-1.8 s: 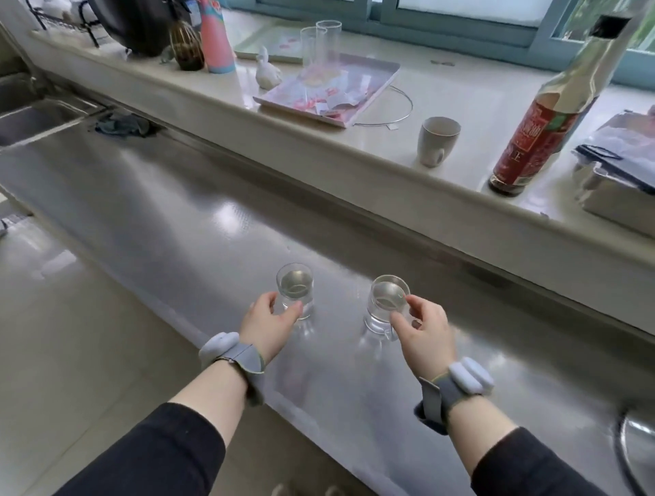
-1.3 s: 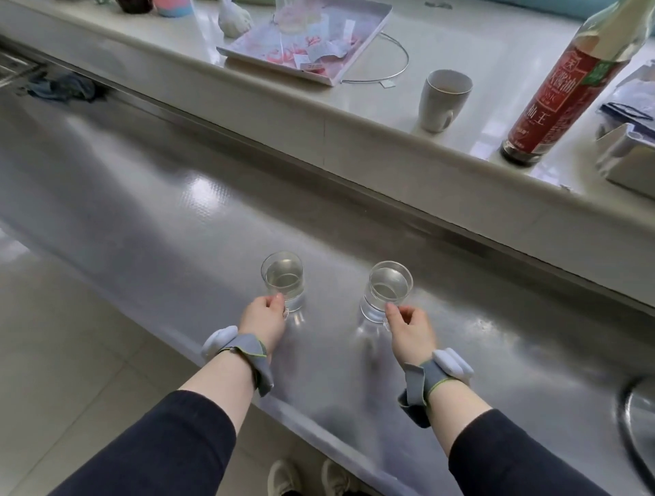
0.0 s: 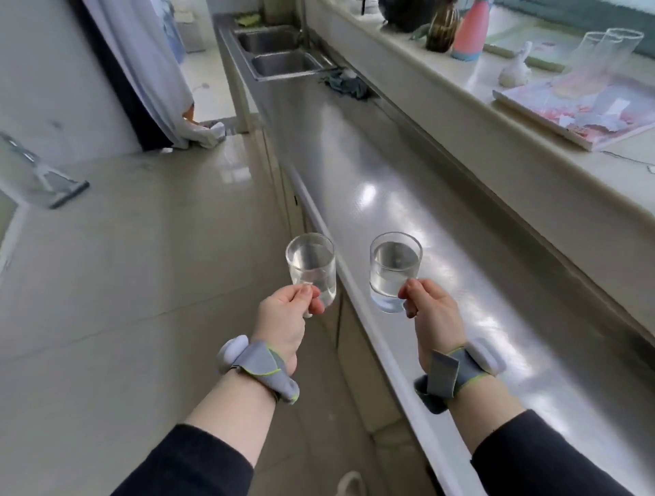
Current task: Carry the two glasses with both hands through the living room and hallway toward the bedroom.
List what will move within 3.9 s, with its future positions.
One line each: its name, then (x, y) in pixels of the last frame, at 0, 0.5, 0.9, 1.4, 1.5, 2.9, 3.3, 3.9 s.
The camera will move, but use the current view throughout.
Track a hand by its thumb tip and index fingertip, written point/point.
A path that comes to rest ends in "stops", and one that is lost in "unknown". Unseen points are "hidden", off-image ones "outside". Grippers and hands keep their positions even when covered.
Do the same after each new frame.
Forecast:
slim clear glass mug: (312, 268) outside outside outside outside hidden hidden hidden
wide clear glass mug: (394, 271) (45, 317) outside outside outside hidden hidden hidden
left hand: (306, 287)/(319, 293) outside outside outside outside unknown
right hand: (407, 281)/(401, 297) (64, 310)/(49, 344) outside outside outside unknown

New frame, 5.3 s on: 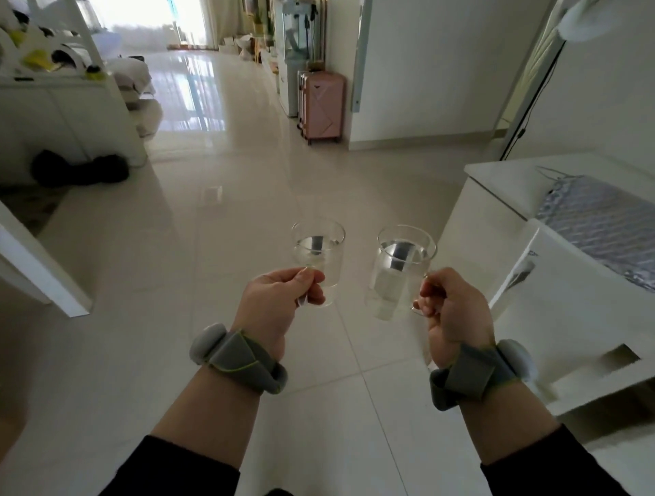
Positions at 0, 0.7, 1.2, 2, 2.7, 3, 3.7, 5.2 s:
slim clear glass mug: (318, 259) (319, 131) (340, 94) (351, 62) (374, 52) (382, 49) (415, 44) (483, 41)
wide clear glass mug: (400, 272) (362, 142) (372, 102) (373, 75) (392, 64) (397, 57) (428, 51) (491, 44)
left hand: (306, 271)/(322, 278) (311, 139)/(319, 140) (335, 99)/(341, 101) (347, 66)/(351, 66) (370, 55)/(374, 56) (378, 51)/(381, 52) (412, 46)/(414, 47) (479, 43)/(481, 43)
right hand: (423, 281)/(429, 297) (377, 146)/(372, 149) (382, 104)/(378, 107) (382, 76)/(377, 76) (399, 67)/(394, 66) (403, 56)/(399, 61) (433, 54)/(429, 52) (493, 44)/(491, 47)

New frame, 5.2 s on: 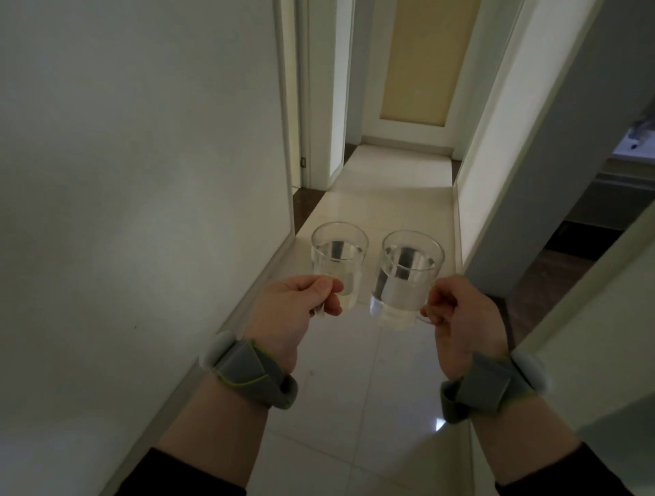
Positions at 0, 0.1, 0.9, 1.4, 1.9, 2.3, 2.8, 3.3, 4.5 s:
slim clear glass mug: (339, 266) (343, 241) (358, 139) (379, 110) (384, 91) (390, 85) (399, 76) (399, 68) (403, 59)
wide clear glass mug: (406, 279) (404, 252) (389, 148) (404, 116) (402, 98) (406, 92) (414, 81) (412, 74) (414, 61)
left hand: (326, 279)/(343, 287) (331, 251)/(347, 258) (349, 143)/(357, 147) (372, 114)/(379, 115) (378, 94)/(383, 96) (385, 89)/(390, 90) (394, 78)/(398, 80) (395, 70)/(398, 71) (400, 60)/(403, 62)
right hand: (432, 288)/(436, 307) (429, 257)/(432, 272) (404, 150)/(399, 154) (415, 120)/(413, 117) (412, 100)/(409, 100) (414, 93)/(411, 93) (421, 83)/(418, 84) (417, 76)/(415, 77) (419, 62)/(418, 62)

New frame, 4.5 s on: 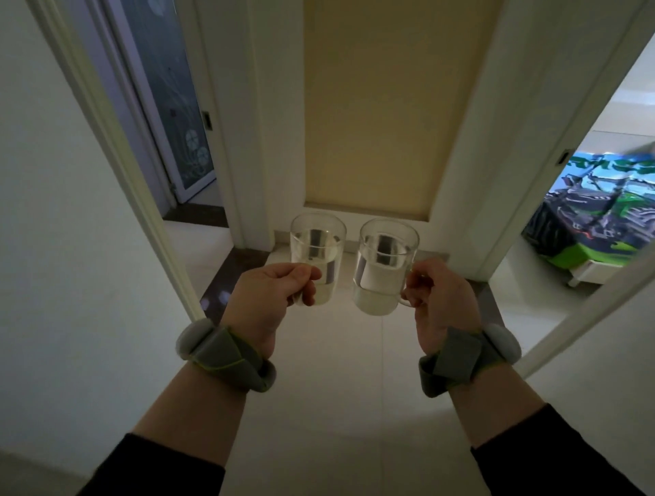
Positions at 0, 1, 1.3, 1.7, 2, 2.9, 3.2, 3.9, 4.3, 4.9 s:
slim clear glass mug: (317, 257) (281, 129) (245, 114) (212, 100) (190, 90) (78, 77) (41, 73) outside outside outside
wide clear glass mug: (385, 267) (313, 134) (275, 120) (240, 103) (214, 92) (109, 82) (71, 76) outside outside outside
left hand: (300, 266)/(317, 274) (275, 135)/(285, 134) (239, 120)/(248, 120) (208, 106)/(215, 103) (188, 95)/(194, 95) (76, 82)/(84, 82) (40, 78)/(48, 77) outside outside outside
right hand: (413, 270)/(412, 286) (325, 130)/(325, 138) (287, 117)/(286, 122) (250, 100)/(248, 104) (224, 91)/(225, 91) (119, 81)/(120, 81) (80, 75)/(83, 75) outside outside outside

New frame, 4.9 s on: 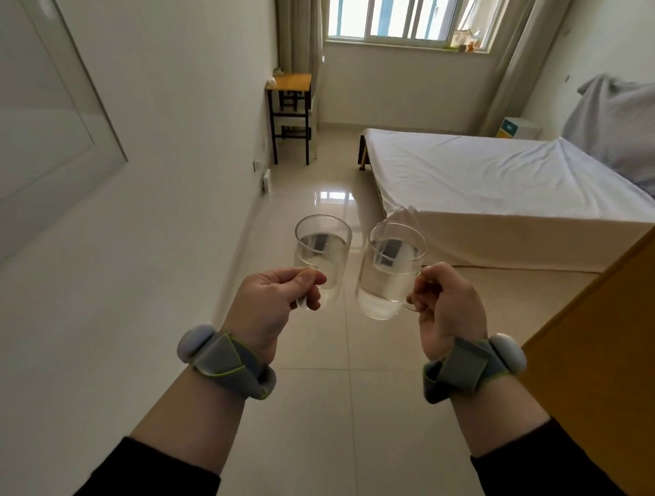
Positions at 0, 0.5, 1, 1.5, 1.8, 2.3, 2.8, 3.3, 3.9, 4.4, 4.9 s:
slim clear glass mug: (322, 260) (300, 154) (321, 118) (328, 97) (324, 81) (325, 71) (326, 62) (324, 54) (339, 50) (343, 47) (352, 45)
wide clear glass mug: (391, 271) (344, 168) (353, 129) (356, 107) (347, 90) (345, 83) (343, 71) (339, 65) (352, 55) (355, 54) (362, 51)
left hand: (309, 270)/(324, 280) (292, 161)/(301, 165) (315, 123)/(323, 125) (323, 101)/(329, 102) (319, 85)/(324, 86) (321, 74)/(326, 74) (322, 64)/(326, 65) (321, 57)/(324, 57) (337, 52)/(339, 53) (341, 50)/(343, 49) (350, 47)/(351, 47)
right hand: (419, 274)/(419, 287) (362, 172)/(359, 174) (366, 130)/(364, 133) (367, 108)/(364, 109) (358, 92)/(354, 92) (354, 84)/(352, 83) (350, 71)/(349, 72) (346, 66)/(344, 66) (357, 57)/(355, 56) (361, 57)/(358, 53) (366, 52)/(364, 51)

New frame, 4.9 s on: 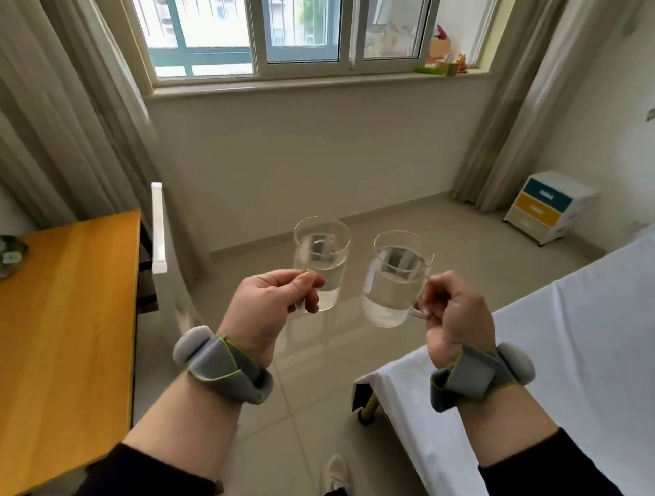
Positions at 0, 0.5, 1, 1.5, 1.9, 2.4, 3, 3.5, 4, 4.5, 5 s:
slim clear glass mug: (321, 262) (343, 163) (359, 118) (406, 107) (449, 98) (491, 88) (539, 89) (570, 91) (595, 94) (619, 112) (606, 146)
wide clear glass mug: (397, 278) (389, 183) (395, 140) (433, 126) (474, 116) (508, 103) (554, 102) (587, 100) (610, 102) (637, 119) (630, 147)
left hand: (309, 276)/(324, 284) (334, 172)/(343, 175) (351, 124)/(356, 126) (399, 112)/(404, 113) (443, 102)/(447, 103) (484, 92)/(486, 93) (532, 92)/(535, 92) (562, 94)/(565, 94) (588, 97)/(590, 98) (612, 115)/(612, 118) (600, 149)/(603, 149)
right hand: (429, 284)/(424, 301) (409, 186)/(408, 195) (409, 144)/(404, 145) (445, 129)/(440, 133) (486, 120)/(480, 120) (516, 106)/(512, 109) (563, 104)/(559, 106) (596, 102)/(591, 103) (619, 105)/(614, 104) (645, 123)/(642, 121) (636, 151)/(633, 148)

